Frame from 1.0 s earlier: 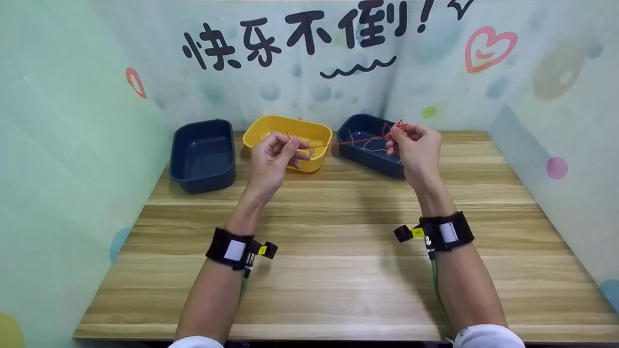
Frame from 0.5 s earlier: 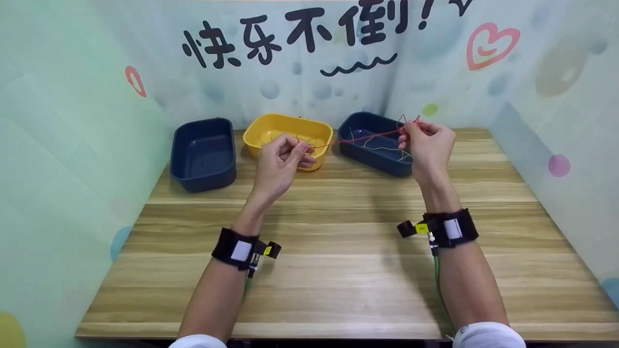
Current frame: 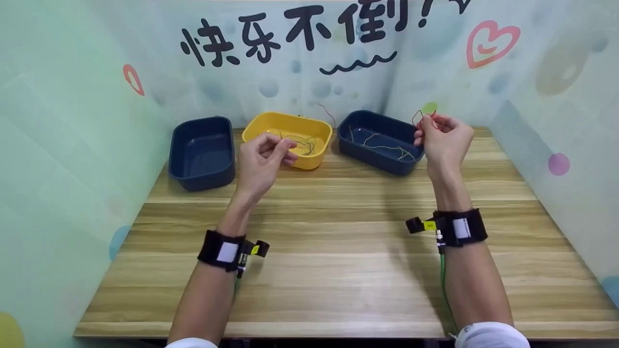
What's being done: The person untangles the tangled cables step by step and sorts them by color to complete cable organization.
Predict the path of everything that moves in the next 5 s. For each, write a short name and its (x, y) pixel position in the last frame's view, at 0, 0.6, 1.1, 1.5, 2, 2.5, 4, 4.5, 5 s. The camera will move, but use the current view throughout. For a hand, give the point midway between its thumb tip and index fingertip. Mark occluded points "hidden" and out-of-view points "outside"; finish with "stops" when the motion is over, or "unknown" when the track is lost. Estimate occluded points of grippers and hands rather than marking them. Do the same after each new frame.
thin red wire: (327, 133) (211, 126) (200, 140) (205, 148) (202, 155) stops
thin red wire: (421, 116) (404, 122) (395, 125) (386, 129) (378, 135) (356, 145) (336, 147) (327, 136) (323, 133)
left hand: (286, 137) (200, 112) (196, 129) (202, 141) (205, 132) (311, 131) (295, 129) (270, 124) (258, 124)
right hand: (420, 109) (404, 113) (396, 118) (385, 121) (374, 125) (354, 138) (365, 131) (372, 128) (378, 125)

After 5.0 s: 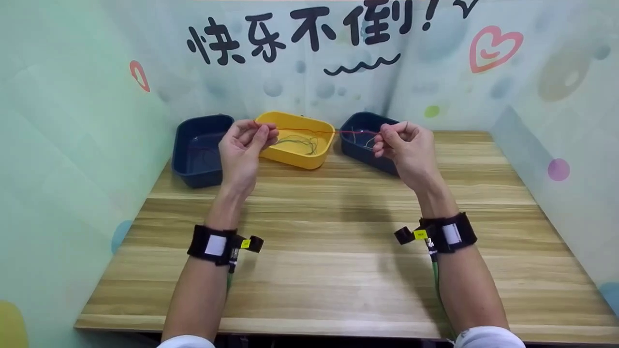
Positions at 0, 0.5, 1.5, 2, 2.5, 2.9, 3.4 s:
thin red wire: (327, 131) (332, 132) (332, 138) (313, 122) (207, 121) (203, 139) (204, 152)
left hand: (262, 121) (267, 132) (277, 144) (255, 140) (187, 137) (185, 148) (196, 154)
right hand: (381, 125) (388, 120) (383, 124) (372, 127) (370, 128) (369, 132) (367, 136)

